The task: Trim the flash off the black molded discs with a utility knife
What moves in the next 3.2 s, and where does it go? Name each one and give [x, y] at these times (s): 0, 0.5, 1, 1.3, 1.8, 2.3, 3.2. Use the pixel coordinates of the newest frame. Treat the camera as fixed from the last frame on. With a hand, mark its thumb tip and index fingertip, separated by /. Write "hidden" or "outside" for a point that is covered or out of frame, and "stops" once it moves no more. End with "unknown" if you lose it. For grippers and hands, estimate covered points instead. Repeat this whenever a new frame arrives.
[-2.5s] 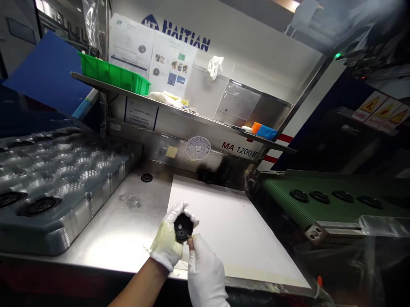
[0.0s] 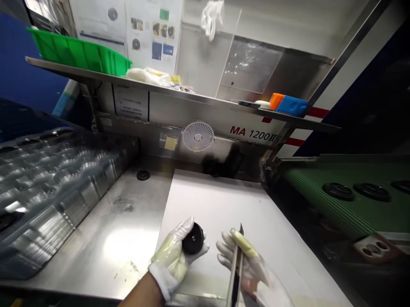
black molded disc: [193, 239] [173, 234] [168, 246] [169, 249] [169, 249] [168, 247] [180, 248]
utility knife: [236, 269] [217, 278] [226, 271] [226, 275] [226, 275] [220, 268] [234, 275]
left hand: [194, 221]/[192, 223] [184, 222]/[189, 214] [184, 233]/[187, 225] [186, 235]/[190, 228] [186, 238]/[189, 230] [184, 237]/[187, 231] [196, 255]/[199, 255]
right hand: [245, 267]/[232, 237] [199, 255]/[188, 250] [192, 251]/[198, 255] [193, 252]/[196, 262] [193, 256]/[195, 263] [190, 253]/[193, 262] [203, 256]/[206, 259]

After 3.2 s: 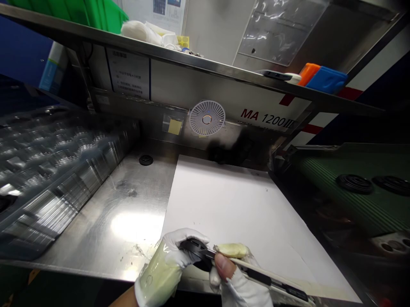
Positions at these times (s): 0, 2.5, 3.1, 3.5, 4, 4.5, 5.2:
black molded disc: [197, 253] [123, 168] stops
black molded disc: [354, 183] [186, 222] [183, 229] [183, 229] [184, 228] [181, 231] [182, 241]
utility knife: [253, 274] [227, 214] [201, 236] [200, 242] [203, 241] [197, 258] [197, 285]
left hand: [207, 247]/[210, 248] [196, 212]/[197, 208] [193, 218]/[192, 215] [193, 218]/[191, 218] [195, 218]/[193, 216] [188, 226]/[189, 216] [192, 253]/[189, 246]
right hand: [216, 251]/[219, 252] [228, 222]/[216, 216] [206, 239]/[199, 236] [204, 245]/[199, 252] [205, 246]/[201, 254] [202, 261]/[195, 268] [203, 291]/[194, 298]

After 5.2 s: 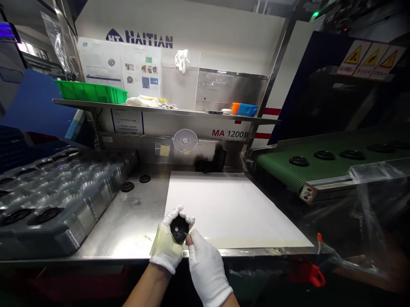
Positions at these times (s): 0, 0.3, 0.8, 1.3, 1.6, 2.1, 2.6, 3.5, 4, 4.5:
black molded disc: [179, 229] [178, 216] [180, 215] [182, 215] [183, 220] [182, 221] stops
utility knife: [188, 236] [186, 224] [185, 227] [186, 228] [191, 226] [191, 228] [190, 229] [188, 235] [189, 231] [183, 236]
left hand: [180, 210]/[179, 209] [179, 202]/[181, 198] [179, 202]/[177, 197] [182, 200]/[181, 199] [183, 207]/[186, 202] [183, 207]/[186, 202] [182, 210]/[186, 203] [181, 211]/[184, 209] [178, 209]/[181, 208] [178, 208]/[180, 205]
right hand: [191, 237]/[187, 246] [189, 224]/[184, 227] [189, 228]/[185, 232] [190, 230]/[185, 236] [195, 229]/[189, 228] [194, 230]/[189, 230] [193, 231]/[188, 227] [192, 237]/[187, 239] [192, 236]/[188, 242] [188, 236]/[185, 244]

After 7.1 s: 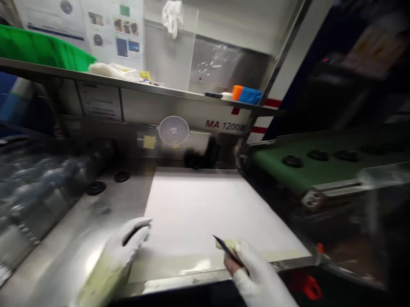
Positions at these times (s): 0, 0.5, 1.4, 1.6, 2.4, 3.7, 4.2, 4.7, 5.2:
black molded disc: [133, 234] [116, 223] [86, 203] stops
black molded disc: [292, 161] [304, 156] [152, 255] [153, 254] [158, 275] [156, 257] [158, 261] [161, 257] [161, 256]
utility knife: [229, 252] [296, 152] [194, 253] [182, 265] [179, 261] [167, 263] [175, 260] [167, 266] [168, 264]
right hand: [242, 244]/[235, 241] [292, 156]/[296, 154] [197, 257]/[188, 251] [187, 263]/[183, 269] [183, 265]/[179, 272] [172, 265]/[167, 273] [177, 264]/[172, 274] [173, 269]/[167, 279] [174, 270]/[168, 278]

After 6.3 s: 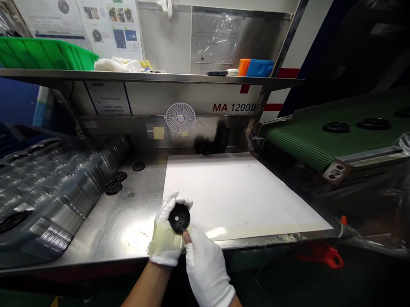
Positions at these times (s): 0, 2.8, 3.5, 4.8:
black molded disc: [179, 217] [182, 240] [185, 253] [185, 260]
utility knife: [186, 231] [263, 240] [244, 237] [238, 253]
left hand: [175, 200]/[176, 193] [178, 220]/[193, 223] [178, 226]/[199, 235] [182, 229]/[204, 254]
right hand: [190, 235]/[185, 238] [232, 234]/[232, 236] [213, 231]/[216, 227] [190, 249]/[199, 272]

